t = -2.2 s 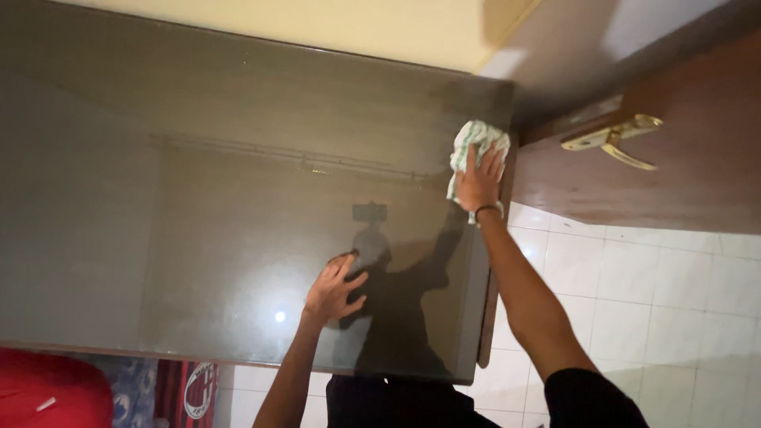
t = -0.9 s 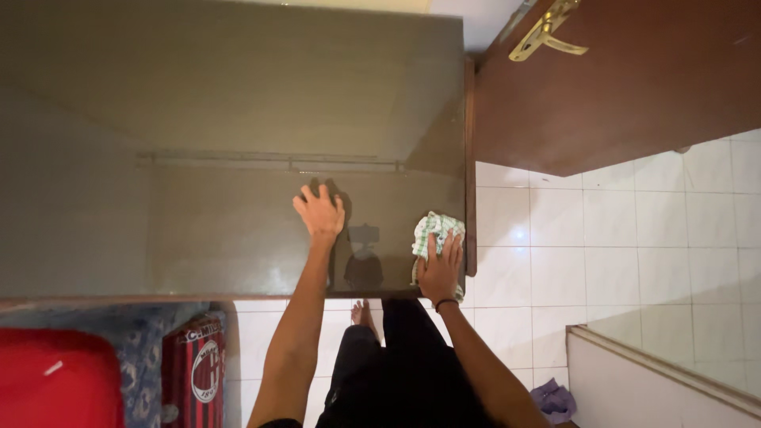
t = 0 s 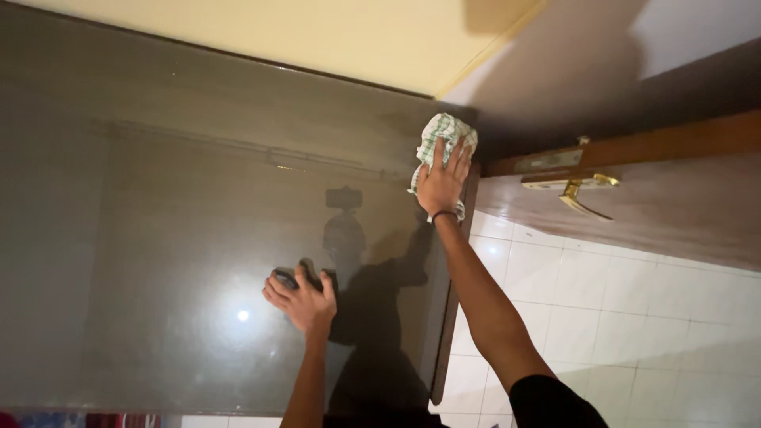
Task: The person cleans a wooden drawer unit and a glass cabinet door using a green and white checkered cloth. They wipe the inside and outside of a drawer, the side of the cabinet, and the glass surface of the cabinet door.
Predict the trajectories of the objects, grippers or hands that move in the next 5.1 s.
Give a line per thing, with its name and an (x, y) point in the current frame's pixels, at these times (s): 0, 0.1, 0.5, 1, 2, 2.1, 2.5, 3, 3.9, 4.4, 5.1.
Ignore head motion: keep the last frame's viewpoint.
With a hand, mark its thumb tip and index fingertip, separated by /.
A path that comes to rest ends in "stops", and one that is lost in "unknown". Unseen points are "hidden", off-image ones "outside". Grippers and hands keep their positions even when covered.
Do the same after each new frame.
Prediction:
green and white checkered cloth: (445, 151) (449, 144) (454, 146) (405, 286) (398, 339) (395, 338) (404, 329) (380, 329) (380, 315) (385, 279) (392, 124)
left hand: (322, 271)/(298, 264) (323, 270)/(299, 263) (331, 259)/(306, 249) (324, 269)/(311, 247) (390, 352)/(378, 320) (388, 354)/(379, 325) (369, 352)/(378, 336) (357, 350)/(356, 336) (401, 349)/(393, 313) (404, 309)/(398, 278) (407, 139)/(397, 116)
right hand: (425, 166)/(442, 138) (429, 159)/(445, 130) (434, 161)/(447, 134) (392, 301)/(396, 275) (408, 341)/(414, 327) (406, 344)/(411, 330) (413, 349)/(438, 335) (399, 368)/(410, 348) (365, 354)/(387, 315) (372, 312)/(390, 279) (384, 148)/(399, 114)

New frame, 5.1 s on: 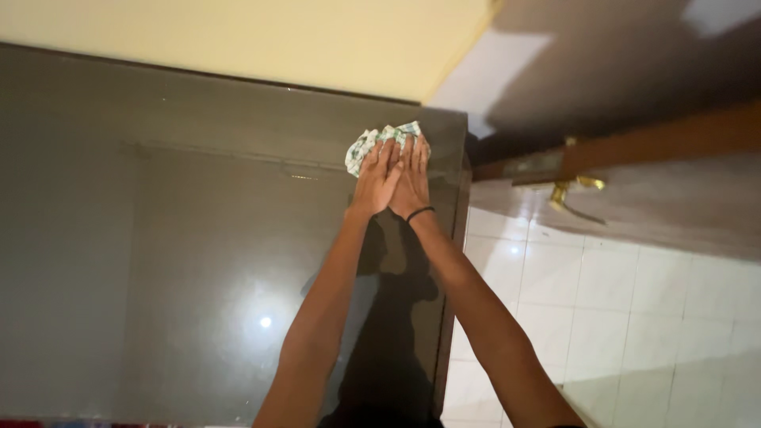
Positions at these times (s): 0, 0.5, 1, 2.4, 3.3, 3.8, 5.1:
green and white checkered cloth: (386, 149) (402, 85) (406, 66) (365, 156) (387, 68) (383, 72) (374, 113)
left hand: (401, 165)/(392, 141) (416, 100)/(413, 74) (419, 86)/(417, 60) (364, 176)/(365, 150) (385, 85)/(387, 60) (381, 92)/(384, 67) (371, 131)/(374, 106)
right hand: (377, 174)/(394, 138) (385, 112)/(410, 73) (389, 96)/(414, 56) (359, 179)/(369, 147) (383, 89)/(394, 58) (378, 93)/(389, 62) (368, 135)/(380, 104)

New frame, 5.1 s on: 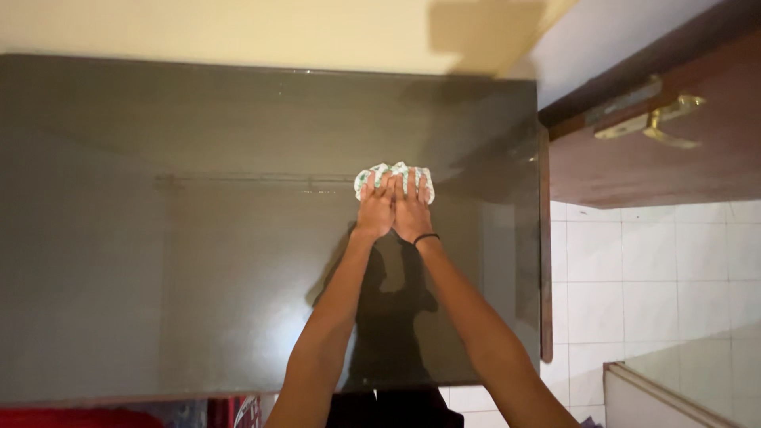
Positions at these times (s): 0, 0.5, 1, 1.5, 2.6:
green and white checkered cloth: (395, 184) (401, 124) (386, 135) (356, 204) (365, 235)
left hand: (393, 201)/(394, 177) (399, 141)/(399, 117) (385, 152)/(386, 130) (357, 219)/(359, 195) (364, 249)/(366, 226)
right hand: (390, 206)/(400, 175) (396, 145)/(406, 115) (382, 154)/(391, 127) (352, 220)/(360, 194) (363, 253)/(370, 227)

